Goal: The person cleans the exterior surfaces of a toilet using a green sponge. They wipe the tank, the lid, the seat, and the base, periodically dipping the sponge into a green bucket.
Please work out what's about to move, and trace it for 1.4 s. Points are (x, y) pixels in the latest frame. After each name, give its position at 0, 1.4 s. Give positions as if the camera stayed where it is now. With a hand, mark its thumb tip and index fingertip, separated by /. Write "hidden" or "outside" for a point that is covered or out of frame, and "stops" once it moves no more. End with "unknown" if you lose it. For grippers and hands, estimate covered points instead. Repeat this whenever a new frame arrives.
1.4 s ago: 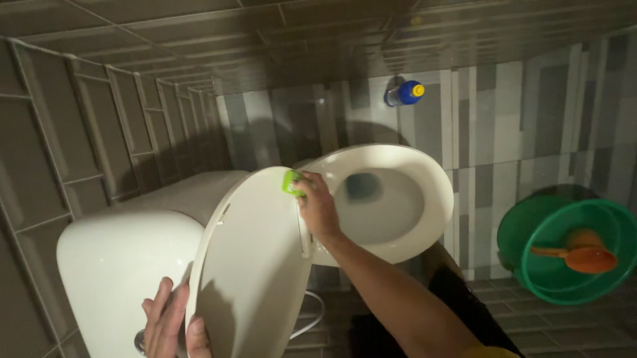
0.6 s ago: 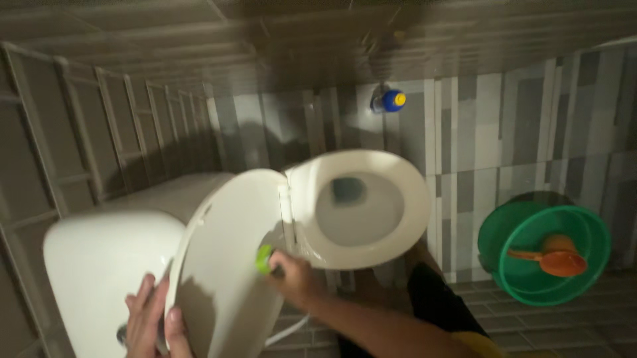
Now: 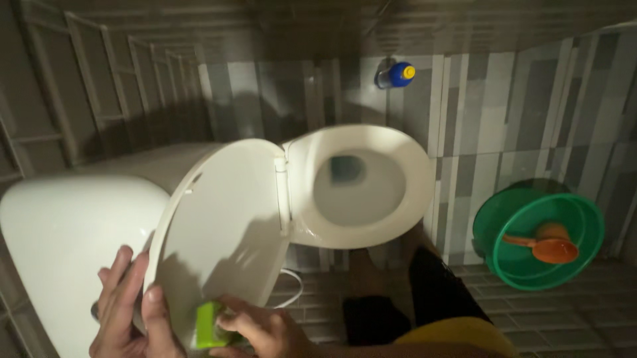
green scrub brush: (212, 325) (348, 138)
left hand: (151, 290)/(147, 268) (143, 299)/(135, 276)
right hand: (230, 352)/(236, 329) (357, 145)/(349, 137)

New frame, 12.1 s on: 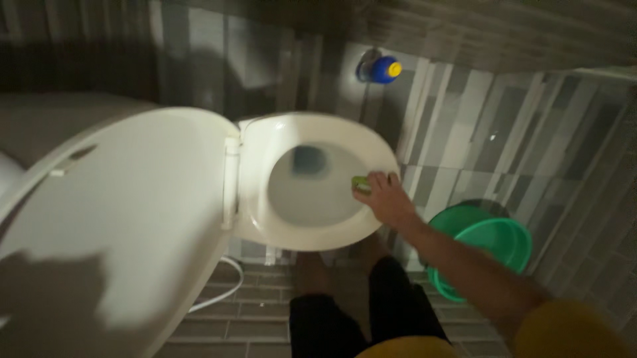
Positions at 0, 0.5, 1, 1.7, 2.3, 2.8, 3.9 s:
green scrub brush: (361, 185) (379, 159) (307, 131) (397, 168) (334, 198) (210, 178) (218, 231)
white toilet lid: hidden hidden (135, 250) (142, 287) (181, 265) (143, 279) (125, 274)
right hand: (370, 210)/(357, 199) (389, 186)/(369, 175) (309, 152)/(299, 138) (386, 173)/(386, 164) (328, 193)/(317, 166) (199, 186)/(224, 164) (203, 240)/(221, 228)

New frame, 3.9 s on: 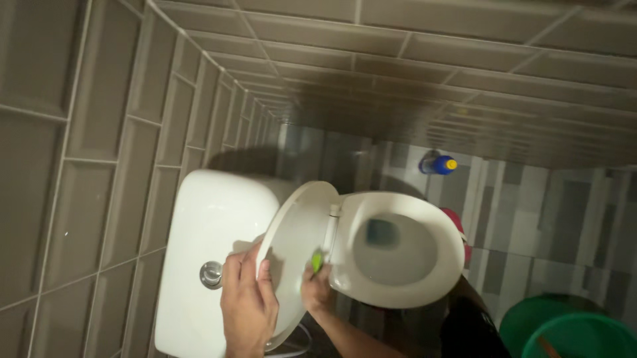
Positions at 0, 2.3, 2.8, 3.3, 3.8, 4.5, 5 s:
green scrub brush: (317, 263) (442, 248) (370, 314) (401, 296) (400, 278) (378, 218) (367, 222)
left hand: (262, 266)/(262, 241) (275, 274)/(247, 289) (435, 330)/(433, 331) (462, 270)/(445, 262) (433, 304)/(420, 303) (453, 281)/(427, 270) (444, 272)/(430, 264)
right hand: (307, 267)/(317, 262) (456, 258)/(432, 241) (380, 304)/(357, 313) (412, 293)/(393, 294) (409, 284)/(396, 266) (398, 209)/(381, 218) (398, 207)/(377, 224)

